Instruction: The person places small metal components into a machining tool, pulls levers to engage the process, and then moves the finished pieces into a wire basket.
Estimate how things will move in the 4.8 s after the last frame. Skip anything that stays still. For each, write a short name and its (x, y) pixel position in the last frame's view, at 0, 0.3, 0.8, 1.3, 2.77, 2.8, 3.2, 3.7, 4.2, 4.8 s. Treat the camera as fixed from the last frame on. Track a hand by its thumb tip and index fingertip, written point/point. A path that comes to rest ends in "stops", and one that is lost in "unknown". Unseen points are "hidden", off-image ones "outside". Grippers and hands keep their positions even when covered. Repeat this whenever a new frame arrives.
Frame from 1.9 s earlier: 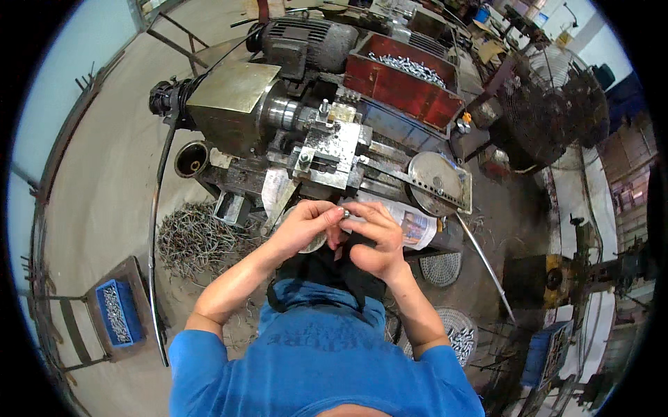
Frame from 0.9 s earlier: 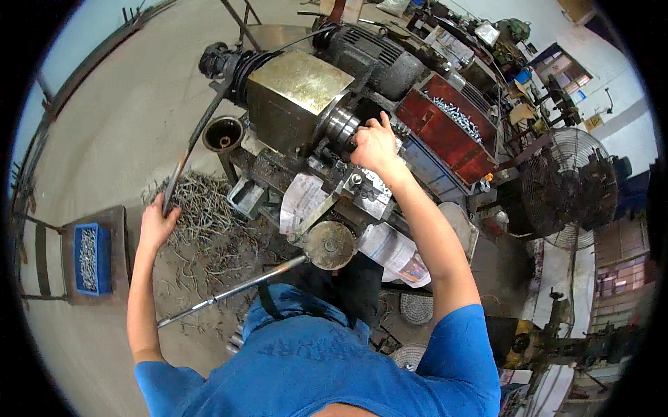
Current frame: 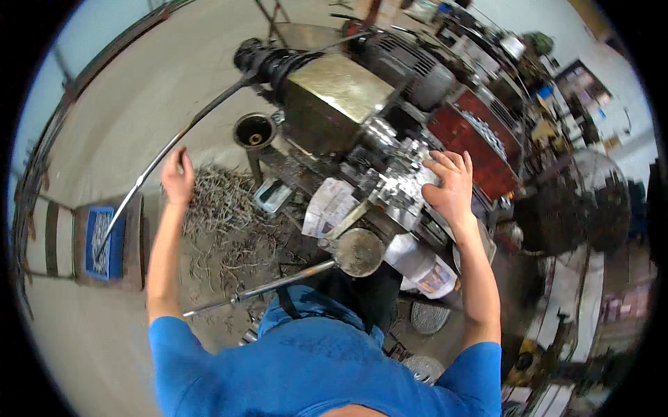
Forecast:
long bent steel clamping lever: (164, 152) (164, 152) (164, 152) (164, 152) (164, 152) (164, 152) (164, 152) (205, 156) (212, 143) (198, 135)
straight steel feed lever: hidden hidden (470, 334) (436, 330) (479, 335) stops
short black switch handle: hidden (264, 186) (225, 200) (222, 216) (263, 185) (262, 185) hidden hidden hidden hidden
lathe carriage with tool posts: (403, 190) (403, 190) (387, 181) (391, 179) (409, 188) stops
left hand: (188, 155)/(184, 147) (260, 204)/(260, 190) (227, 210)/(221, 201) (220, 225)/(220, 223) (265, 196)/(256, 190) (263, 197)/(254, 190) (186, 132)/(181, 124) (207, 184)/(193, 185) (211, 173)/(209, 173) (201, 161)/(201, 162)
right hand: (431, 185)/(429, 166) (474, 266)/(478, 252) (462, 347)/(470, 345) (414, 357)/(421, 355) (464, 292)/(473, 279) (466, 277)/(475, 262) (389, 161)/(391, 153) (388, 160)/(389, 154) (497, 185)/(508, 161) (406, 382)/(409, 379)

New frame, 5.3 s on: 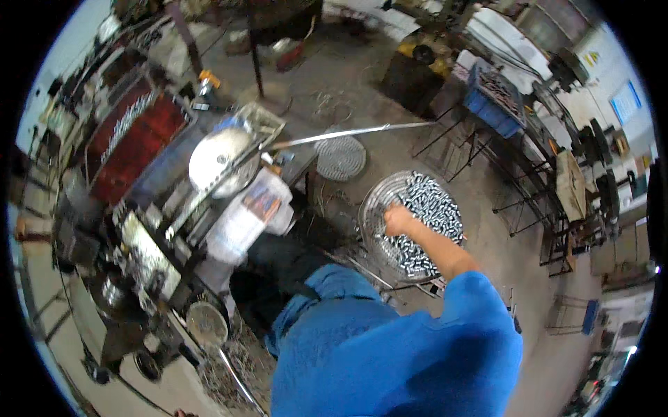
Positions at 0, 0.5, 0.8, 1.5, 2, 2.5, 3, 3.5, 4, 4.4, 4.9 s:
long bent steel clamping lever: (146, 399) hidden hidden hidden (165, 413) (188, 412) outside outside stops
straight steel feed lever: (357, 131) (357, 131) (357, 131) (357, 131) (357, 131) (357, 131) (357, 131) (357, 131) (329, 142) (346, 158) (315, 210)
short black switch handle: hidden hidden hidden hidden hidden hidden hidden hidden (188, 363) (217, 395) (215, 382)
small silver metal elbow fitting: (387, 212) (338, 192) (178, 295) (177, 310) (149, 295) (123, 275) (123, 276) (119, 282) stops
left hand: (179, 409)/(177, 409) (142, 405)/(134, 400) (171, 305)/(175, 303) (169, 313)/(188, 323) outside outside outside (187, 413)/(182, 414) (200, 364)/(194, 366) (227, 399)/(221, 397) (222, 386)/(217, 381)
right hand: (391, 230)/(392, 222) (344, 215)/(335, 200) (221, 316)/(199, 309) (203, 327)/(203, 320) (181, 297)/(161, 296) (138, 273)/(132, 271) (138, 276)/(135, 273) (151, 262)/(130, 262) (302, 145)/(289, 131) (363, 169)/(362, 156) (346, 234)/(348, 210)

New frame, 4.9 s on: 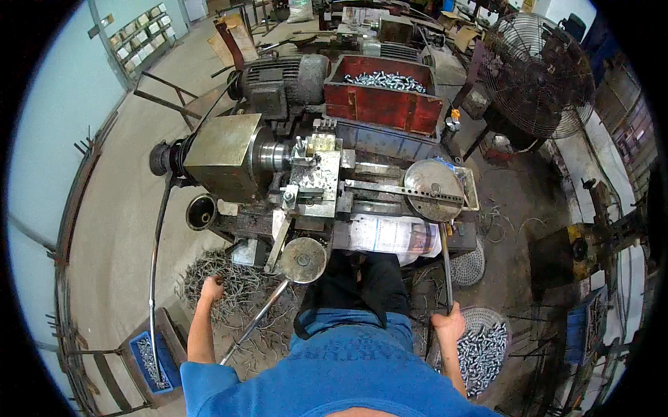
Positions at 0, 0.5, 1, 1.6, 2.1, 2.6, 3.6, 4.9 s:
long bent steel clamping lever: (157, 242) (157, 242) (157, 242) (157, 242) (176, 250) (177, 253) (158, 247) (163, 273)
straight steel feed lever: (449, 284) (499, 264) stops
short black switch handle: (219, 277) (223, 251) (242, 251) hidden hidden hidden hidden hidden
small silver metal elbow fitting: (290, 157) (290, 157) (290, 157) (290, 157) (284, 156) (331, 68) hidden hidden
small silver metal elbow fitting: hidden hidden hidden hidden hidden hidden (439, 342) (331, 254)
left hand: (220, 286)/(222, 279) (221, 259)/(220, 255) (250, 254)/(242, 257) (195, 247)/(192, 241) (186, 275)/(175, 282) (185, 269)/(183, 273) (172, 262)/(171, 264) (322, 257)/(316, 268)
right hand: (438, 316)/(454, 304) (501, 272)/(513, 257) (443, 291)/(448, 277) (305, 179)/(303, 165) (289, 172)/(292, 166) (341, 108)/(331, 76) (438, 348)/(440, 343) (337, 278)/(322, 266)

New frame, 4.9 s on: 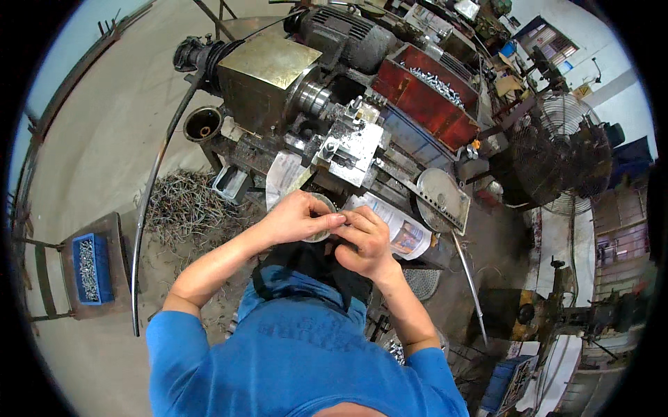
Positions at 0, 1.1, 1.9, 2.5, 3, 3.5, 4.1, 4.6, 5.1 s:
long bent steel clamping lever: (153, 172) (158, 182) (125, 152) (140, 145) stops
straight steel feed lever: (472, 287) hidden hidden (470, 285) (464, 292) (423, 287) (465, 292) (473, 288) (473, 288)
short black switch handle: hidden hidden hidden (228, 176) (186, 196) (183, 213) (212, 172) (227, 179) hidden
small silver metal elbow fitting: (343, 219) (338, 115) (337, 106) stops
left hand: (342, 219)/(325, 227) (163, 215)/(153, 212) (109, 183)/(107, 179) (224, 186)/(222, 184) (186, 205)/(184, 200) (181, 221)/(178, 219) (211, 176)/(206, 169) (230, 191)/(221, 189) (188, 165)/(185, 155)
right hand: (345, 245)/(336, 228) (340, 120)/(334, 112) (350, 119)/(343, 105) (449, 254)/(451, 241) (457, 300)/(465, 298) (403, 318)/(411, 316) (460, 297)/(480, 286) (438, 283)/(446, 271) (356, 144)/(354, 125)

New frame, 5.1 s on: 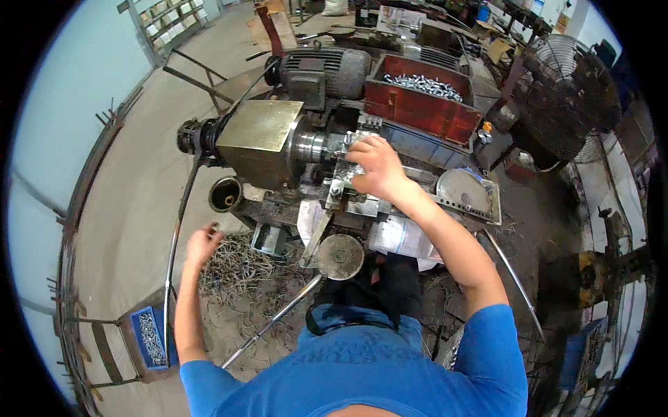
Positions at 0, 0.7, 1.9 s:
long bent steel clamping lever: (177, 229) (196, 236) (179, 238)
left hand: (220, 235)/(216, 226) (206, 261)/(201, 265) (191, 255)/(192, 255)
right hand: (359, 177)/(352, 160) (332, 167)/(333, 161) (489, 310)/(492, 300)

